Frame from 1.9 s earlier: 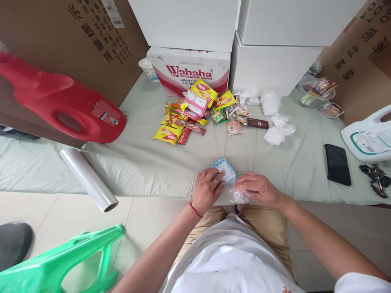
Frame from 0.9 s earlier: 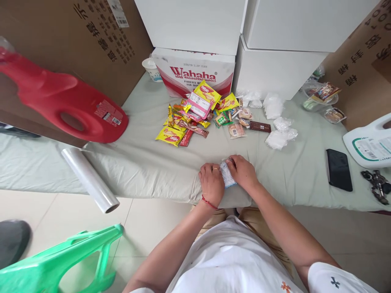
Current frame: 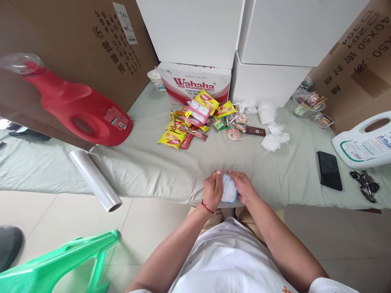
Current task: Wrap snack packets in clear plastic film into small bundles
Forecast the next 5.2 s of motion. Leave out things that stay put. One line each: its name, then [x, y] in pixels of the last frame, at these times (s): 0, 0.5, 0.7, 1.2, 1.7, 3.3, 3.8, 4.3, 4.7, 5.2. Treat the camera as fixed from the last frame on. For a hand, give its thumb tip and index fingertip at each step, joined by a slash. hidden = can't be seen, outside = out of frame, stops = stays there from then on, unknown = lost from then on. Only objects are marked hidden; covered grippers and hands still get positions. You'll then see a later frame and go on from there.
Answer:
blue and white snack packet in film: [229, 189] [231, 188] [231, 194] [239, 195] [285, 165] hidden [325, 109] stops
crumpled wad of clear film: [276, 129] [276, 129] [276, 129] [276, 129] [276, 129] [303, 104] [246, 121] [263, 107] [254, 108] [264, 110]
left hand: [222, 171]/[222, 181] [224, 172]/[223, 181] [226, 172]/[228, 177] [239, 179]/[232, 190] [208, 177]/[210, 180] [210, 156]/[213, 156] [231, 130]/[230, 136] [231, 132]/[227, 138] stops
right hand: [228, 169]/[232, 180] [231, 178]/[230, 180] [232, 183]/[237, 189] [245, 185]/[242, 193] [291, 153]/[296, 161] [296, 114]/[296, 110] [250, 123]/[251, 125] [270, 106]/[274, 110] [255, 112]/[255, 111] [242, 140]/[240, 141]

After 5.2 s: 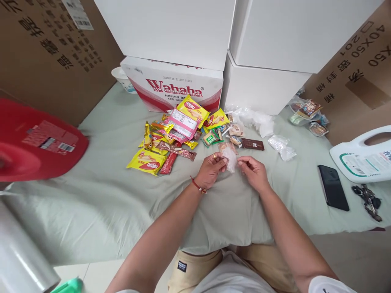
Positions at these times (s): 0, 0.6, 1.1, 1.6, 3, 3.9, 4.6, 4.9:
sheet of clear plastic film: [230, 158] [239, 160] [244, 156] [239, 161] [241, 160] [235, 168] [235, 170] [253, 174]
left hand: [229, 159]/[224, 159] [235, 166]/[232, 159] [234, 164]/[229, 163] [237, 168]/[233, 165] [231, 161]/[226, 163] [219, 152]/[216, 157] [228, 161]/[218, 172] [237, 171]/[222, 176]
right hand: [239, 161]/[237, 161] [242, 164]/[241, 165] [252, 163]/[252, 164] [236, 171]/[237, 172] [252, 162]/[250, 148] [267, 190]/[259, 188] [244, 162]/[244, 165] [279, 162]/[278, 167]

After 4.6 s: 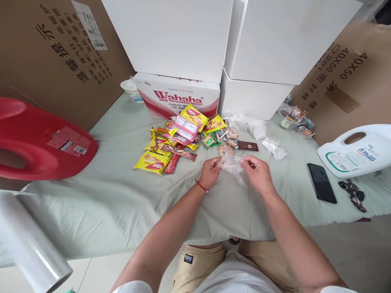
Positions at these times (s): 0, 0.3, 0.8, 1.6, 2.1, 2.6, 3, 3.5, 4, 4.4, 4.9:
sheet of clear plastic film: [233, 167] [249, 169] [247, 177] [234, 208] [239, 195] [244, 202] [239, 205] [228, 210] [218, 198] [215, 187] [226, 184]
left hand: [227, 159]/[218, 170] [235, 167]/[222, 173] [245, 175]/[240, 195] [235, 192]/[226, 185] [207, 184]/[204, 196] [208, 192]/[202, 204] [218, 212]/[201, 219] [208, 232]/[190, 252] [183, 238]/[168, 243] [181, 194]/[170, 195] [212, 184]/[210, 171]
right hand: [240, 158]/[241, 162] [269, 157]/[269, 162] [286, 158]/[272, 152] [256, 200]/[252, 197] [274, 207]/[270, 208] [287, 178]/[284, 185] [235, 175]/[235, 174] [218, 185]/[218, 178] [223, 164]/[229, 163] [245, 165]/[251, 167] [259, 161]/[253, 160]

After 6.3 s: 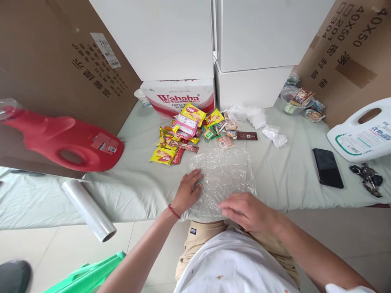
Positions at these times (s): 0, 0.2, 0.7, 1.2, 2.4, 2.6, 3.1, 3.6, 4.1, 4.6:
sheet of clear plastic film: [223, 179] [226, 177] [233, 183] [228, 190] stops
long brown snack stick packet: [188, 147] [188, 147] [188, 147] [184, 146] [222, 178] [222, 178] [217, 180] [229, 172] [220, 174] [219, 182]
red snack stick packet: [178, 155] [178, 155] [178, 155] [178, 155] [178, 159] [196, 154] [216, 175] [230, 170] [221, 185] [220, 187]
left hand: [199, 183]/[204, 176] [193, 180]/[199, 178] [207, 175]/[206, 164] [208, 177]/[206, 164] [203, 176]/[204, 164] stops
right hand: [223, 214]/[216, 216] [199, 218]/[194, 205] [212, 251]/[204, 239] [189, 153]/[193, 147] [186, 152]/[185, 153] [201, 158]/[204, 156] [221, 186]/[219, 176] [235, 175]/[237, 175] [221, 179]/[222, 178] [226, 189]/[223, 186]

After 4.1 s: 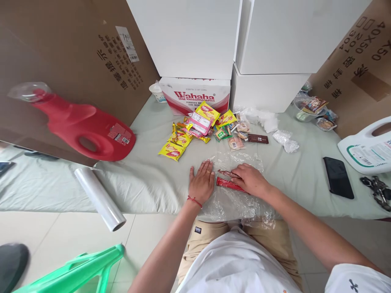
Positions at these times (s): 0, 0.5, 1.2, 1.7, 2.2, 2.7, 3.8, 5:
sheet of clear plastic film: [236, 192] [236, 192] [236, 192] [236, 192] [236, 192] [236, 192] [230, 173] [230, 174]
long brown snack stick packet: [230, 174] [228, 182] [227, 179] [232, 180] [232, 180] hidden hidden hidden
dark brown flat snack bar: [258, 138] [258, 138] [258, 138] [258, 138] [261, 147] [226, 179] [227, 174] [227, 174]
left hand: [212, 174]/[213, 163] [213, 174]/[213, 163] [211, 173]/[212, 164] [215, 175]/[213, 163] [214, 174]/[213, 164] [214, 174]/[213, 165] [214, 184]/[211, 166] [224, 181]/[229, 173]
right hand: [231, 179]/[231, 178] [235, 190]/[232, 187] [229, 183]/[226, 179] [237, 161]/[234, 156] [260, 150]/[263, 146] [227, 185]/[222, 173] [230, 166]/[230, 169] [244, 163]/[242, 165]

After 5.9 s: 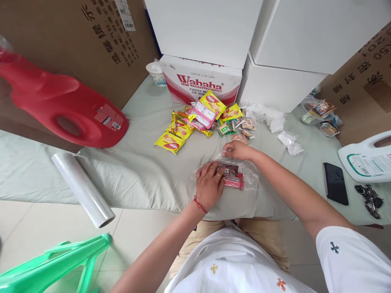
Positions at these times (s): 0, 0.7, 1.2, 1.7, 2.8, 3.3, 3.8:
sheet of clear plastic film: [230, 173] [217, 176] [218, 178] [220, 177] [222, 179] [228, 179] [232, 177]
red snack stick packet: [233, 182] [214, 178] [214, 178] [216, 178] hidden hidden hidden
dark brown flat snack bar: [229, 171] [212, 171] [216, 172] [217, 172] [215, 173] [220, 175] hidden
left hand: [223, 177]/[225, 168] [204, 171]/[208, 164] [210, 167]/[213, 162] [217, 164]/[212, 163] [198, 173]/[196, 174] [215, 171]/[220, 174] [220, 188]/[225, 179]
right hand: [221, 155]/[225, 155] [223, 173]/[220, 173] [225, 170]/[223, 173] [226, 167]/[224, 171] [217, 189]/[209, 181] [222, 187]/[214, 182] [223, 176]/[213, 169]

